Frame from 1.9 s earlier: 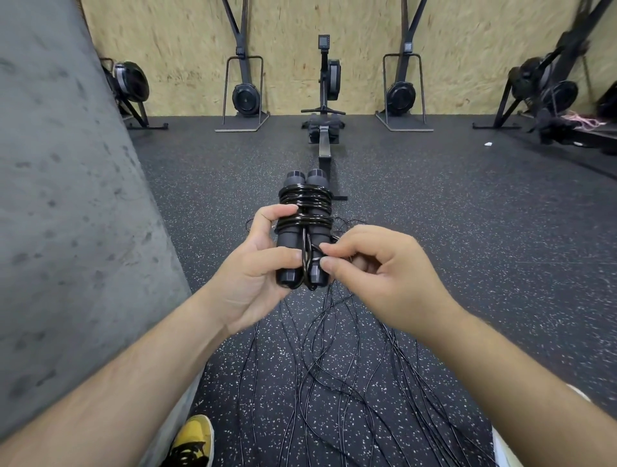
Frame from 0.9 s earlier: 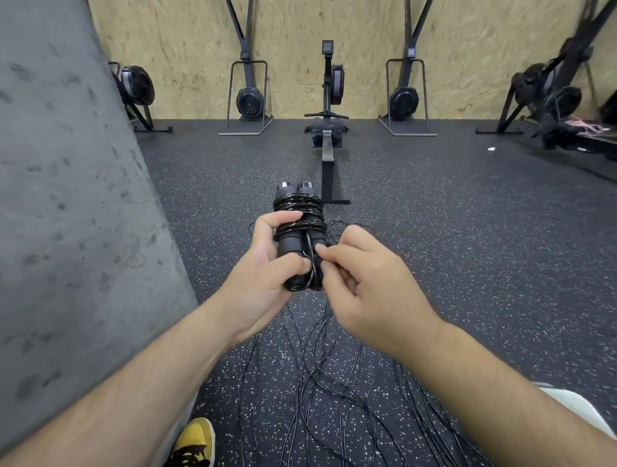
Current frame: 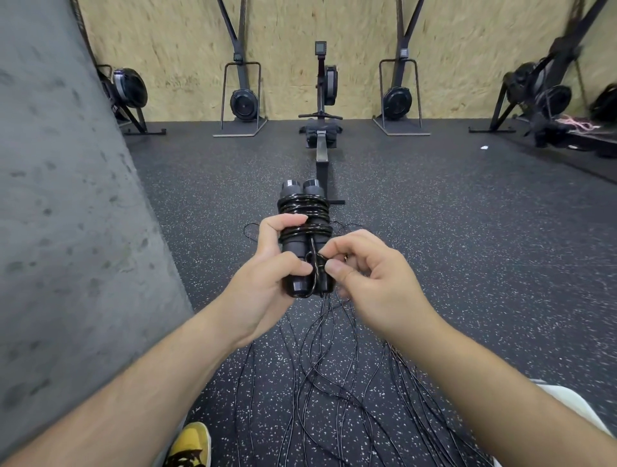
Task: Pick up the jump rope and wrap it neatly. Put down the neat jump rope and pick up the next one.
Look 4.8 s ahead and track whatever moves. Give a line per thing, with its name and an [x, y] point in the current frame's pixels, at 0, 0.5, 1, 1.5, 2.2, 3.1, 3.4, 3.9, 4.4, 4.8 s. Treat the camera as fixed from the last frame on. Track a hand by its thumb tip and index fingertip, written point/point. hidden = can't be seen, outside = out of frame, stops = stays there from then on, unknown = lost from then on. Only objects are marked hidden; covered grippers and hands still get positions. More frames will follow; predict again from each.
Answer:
black jump rope with foam handles: [306, 237] [311, 239] [297, 226] [303, 231] [298, 230] [258, 255] [240, 278] [233, 352] [219, 386] [219, 392]
black jump rope with foam handles: [247, 383] [247, 383] [247, 383] [247, 383] [247, 383] [247, 383] [247, 383] [247, 383] [247, 383] [234, 419]
left hand: [308, 272]/[306, 223] [326, 277]/[313, 229] [306, 253]/[295, 205] [313, 261]/[301, 212] [303, 249]/[296, 205] [270, 301]/[264, 239] [250, 303]/[222, 258] [229, 370]/[225, 341] [212, 405]/[211, 394] [247, 458]/[238, 454]
right hand: [328, 263]/[323, 258] [332, 267]/[331, 269] [329, 259]/[315, 241] [341, 258]/[334, 253] [338, 254]/[329, 247] [244, 258]/[257, 250] [240, 283]/[246, 279] [241, 358]/[250, 351] [230, 403]/[228, 390] [260, 445]/[256, 443]

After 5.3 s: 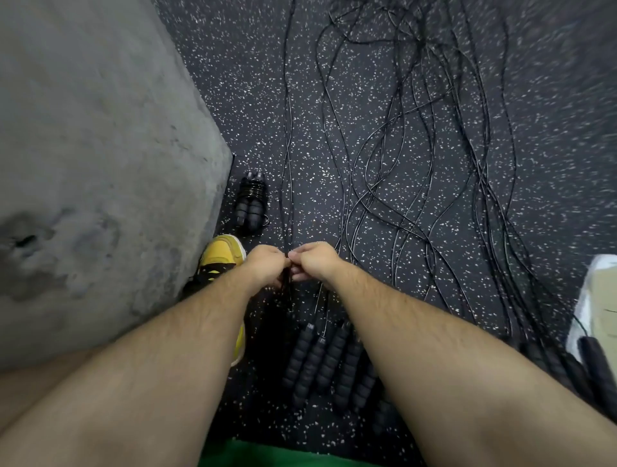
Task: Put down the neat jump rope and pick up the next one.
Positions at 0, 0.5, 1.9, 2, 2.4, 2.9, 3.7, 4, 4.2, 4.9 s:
black jump rope with foam handles: [287, 281] [308, 442] hidden hidden hidden hidden hidden hidden hidden hidden
left hand: [284, 264]/[289, 267] [285, 254]/[299, 248] outside outside outside unknown
right hand: [293, 257]/[289, 260] [287, 202]/[286, 220] unknown

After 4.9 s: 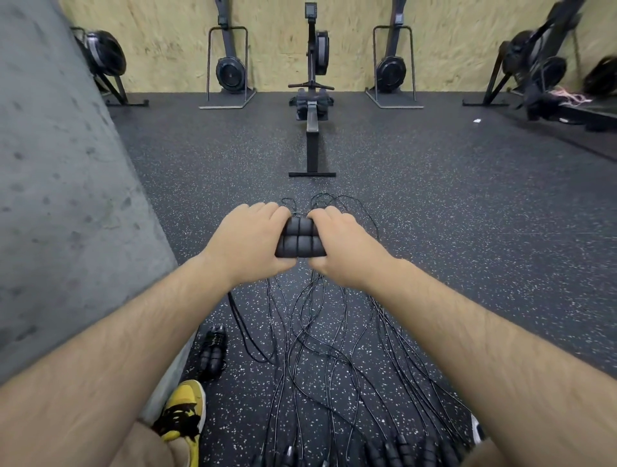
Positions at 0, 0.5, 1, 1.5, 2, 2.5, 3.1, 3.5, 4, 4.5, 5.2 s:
black jump rope with foam handles: [301, 237] [290, 213] [272, 215] [276, 224] [281, 214] [280, 218] [282, 223] [284, 243] [293, 221] [283, 213] [273, 225]
left hand: [293, 256]/[279, 231] [284, 232]/[266, 205] [265, 238]/[258, 203] [258, 238]/[249, 210] [299, 232]/[261, 184] [288, 234]/[269, 182] [291, 246]/[266, 200] [292, 264]/[275, 228] [306, 243]/[282, 215] [296, 233]/[268, 206] [284, 247]/[258, 216]
right hand: [310, 253]/[310, 224] [277, 262]/[290, 237] [247, 260]/[257, 273] [286, 181]/[286, 226] [307, 183]/[311, 202] [290, 222]/[314, 203] [308, 219]/[307, 216] [320, 206]/[320, 207] [309, 245]/[298, 243] [301, 237]/[289, 251] [303, 221]/[317, 224]

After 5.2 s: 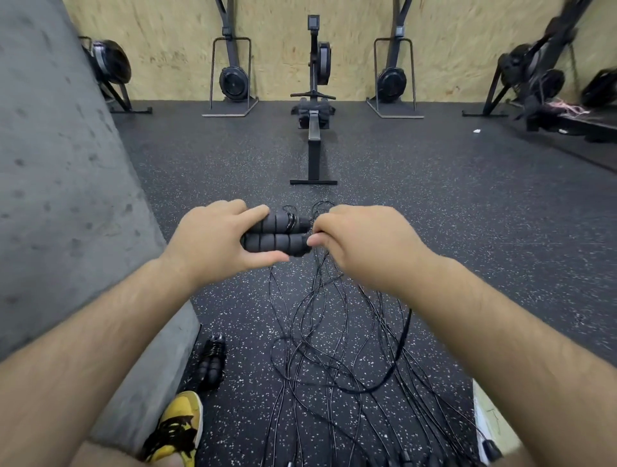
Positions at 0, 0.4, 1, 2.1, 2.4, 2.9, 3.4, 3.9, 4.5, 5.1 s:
black jump rope with foam handles: [277, 234] [301, 267] [300, 228] [311, 271] [307, 235] [294, 213] [279, 233] [314, 269] [299, 224] [278, 233]
left hand: [287, 256]/[261, 225] [309, 290]/[295, 251] [303, 254]/[288, 214] [307, 294]/[303, 257] [308, 261]/[299, 223] [302, 237]/[284, 208] [282, 253]/[273, 214] [300, 294]/[312, 249] [292, 253]/[294, 198] [269, 252]/[273, 211]
right hand: [307, 231]/[322, 233] [327, 226]/[329, 229] [322, 245]/[319, 257] [335, 221]/[332, 227] [330, 242]/[308, 239] [303, 244]/[296, 263] [307, 239]/[317, 250] [325, 229]/[330, 235] [300, 251]/[300, 269] [303, 249]/[314, 256]

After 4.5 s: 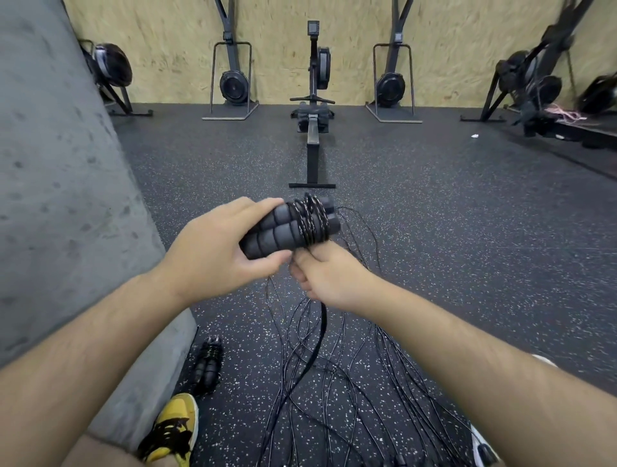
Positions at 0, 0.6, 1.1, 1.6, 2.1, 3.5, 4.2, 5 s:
black jump rope with foam handles: [292, 227] [272, 235] [316, 280] [294, 223] [270, 228] [285, 229] [305, 270] [289, 207]
left hand: [284, 255]/[287, 201] [263, 254]/[267, 214] [300, 299]/[314, 256] [292, 255]/[283, 200] [269, 253]/[264, 202] [271, 259]/[270, 207] [288, 294]/[304, 243] [290, 229]/[276, 195]
right hand: [294, 254]/[293, 271] [295, 251]/[306, 259] [326, 231]/[329, 232] [306, 246]/[303, 265] [285, 266]/[300, 284] [274, 275]/[277, 296] [302, 230]/[308, 231] [281, 245]/[273, 247]

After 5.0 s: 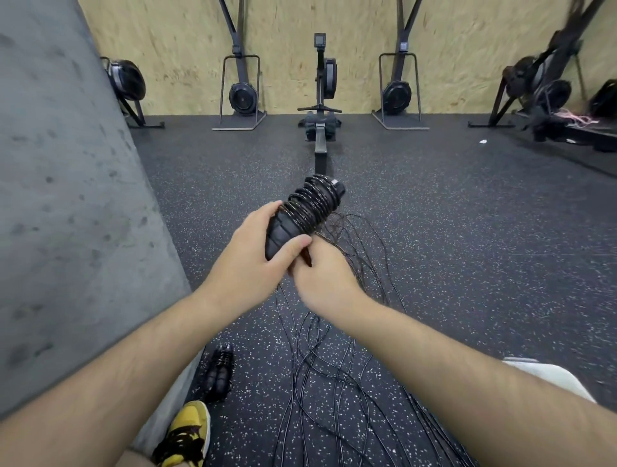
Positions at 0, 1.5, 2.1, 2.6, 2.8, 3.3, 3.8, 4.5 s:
black jump rope with foam handles: [303, 217] [285, 210] [295, 214] [293, 213] [292, 214] [284, 210] [278, 207] [277, 201]
left hand: [304, 238]/[290, 206] [278, 215]/[280, 165] [289, 247]/[295, 172] [288, 237]/[295, 169] [286, 244]/[292, 170] [278, 243]/[284, 163] [279, 225]/[273, 157] [278, 215]/[270, 151]
right hand: [295, 254]/[287, 256] [309, 234]/[321, 241] [317, 248]/[324, 248] [300, 240]/[308, 226] [301, 236]/[305, 229] [288, 235]/[291, 227] [300, 234]/[291, 220] [305, 221]/[303, 212]

